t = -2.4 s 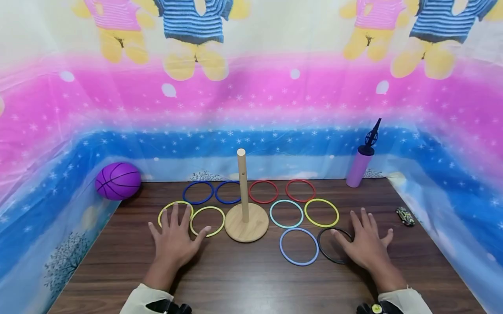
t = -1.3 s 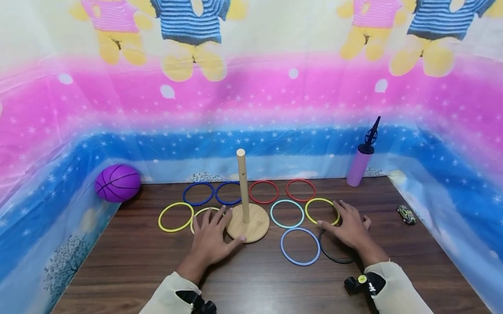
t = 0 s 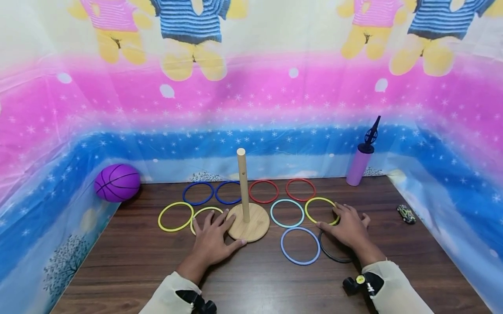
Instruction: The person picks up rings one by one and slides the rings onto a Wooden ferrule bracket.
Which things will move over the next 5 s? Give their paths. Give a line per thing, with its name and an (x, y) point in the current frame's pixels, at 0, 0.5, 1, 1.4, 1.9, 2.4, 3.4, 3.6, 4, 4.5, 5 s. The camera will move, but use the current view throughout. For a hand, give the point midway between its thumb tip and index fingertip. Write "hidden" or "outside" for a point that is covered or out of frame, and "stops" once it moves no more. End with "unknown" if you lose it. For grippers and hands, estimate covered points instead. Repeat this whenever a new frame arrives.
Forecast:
yellow plastic ring: (322, 212) (324, 210) (324, 208) (321, 201) (312, 193) (305, 177) (256, 152) (254, 155) (251, 160) (246, 172) (247, 197)
right hand: (317, 212) (319, 211) (320, 208) (318, 205) (310, 198) (303, 184) (256, 162) (255, 164) (253, 167) (246, 177) (246, 201)

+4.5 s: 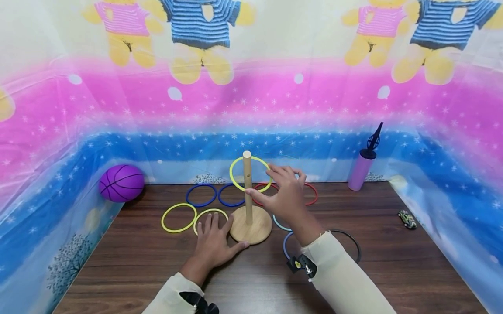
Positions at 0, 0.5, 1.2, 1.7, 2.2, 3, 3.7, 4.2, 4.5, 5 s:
yellow plastic ring: (251, 174) (251, 199) (252, 217) (251, 222) stops
right hand: (251, 179) (250, 203) (250, 218) (249, 223) (248, 222) (251, 226) (255, 228) stops

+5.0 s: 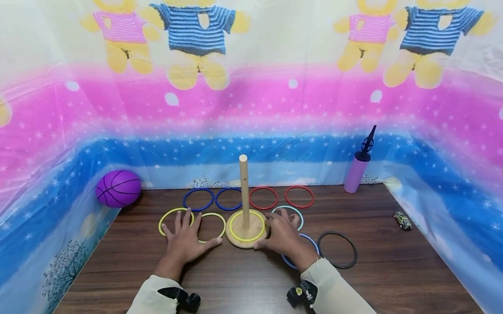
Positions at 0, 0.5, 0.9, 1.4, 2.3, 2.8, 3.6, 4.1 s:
pale yellow plastic ring: (208, 228) (208, 228) (208, 228) (207, 221) (208, 197) (209, 178) (221, 159) (237, 172)
left hand: (208, 221) (206, 223) (206, 223) (204, 217) (206, 195) (207, 177) (219, 158) (232, 170)

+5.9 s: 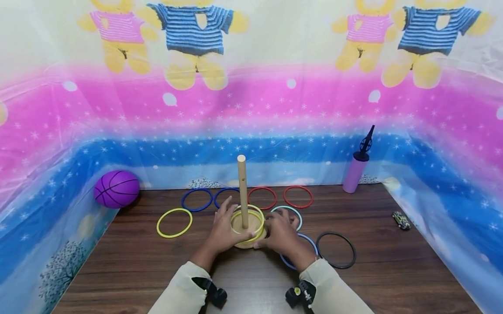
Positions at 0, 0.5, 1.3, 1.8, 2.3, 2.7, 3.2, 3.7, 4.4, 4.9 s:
left hand: (243, 215) (243, 219) (242, 219) (240, 218) (225, 214) (201, 213) (183, 214) (175, 219) stops

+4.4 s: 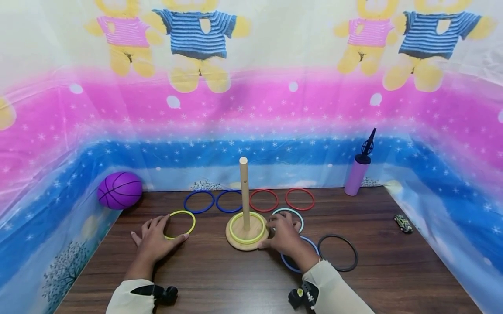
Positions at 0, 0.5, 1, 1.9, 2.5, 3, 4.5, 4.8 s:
yellow plastic ring: (178, 225) (175, 223) (175, 214) (196, 179) (213, 158) (229, 161) (247, 217) (247, 221)
left hand: (178, 220) (175, 220) (175, 213) (196, 180) (213, 161) (228, 165) (243, 214) (243, 217)

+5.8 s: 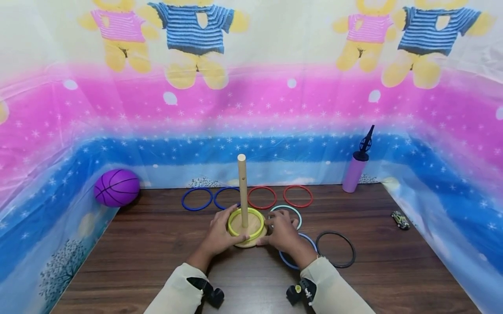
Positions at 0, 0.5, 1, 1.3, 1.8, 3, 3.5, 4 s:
left hand: (239, 216) (238, 215) (237, 214) (234, 218) (233, 224) stops
right hand: (254, 228) (254, 228) (254, 228) (258, 226) (275, 230) (291, 245) (293, 250) (291, 249)

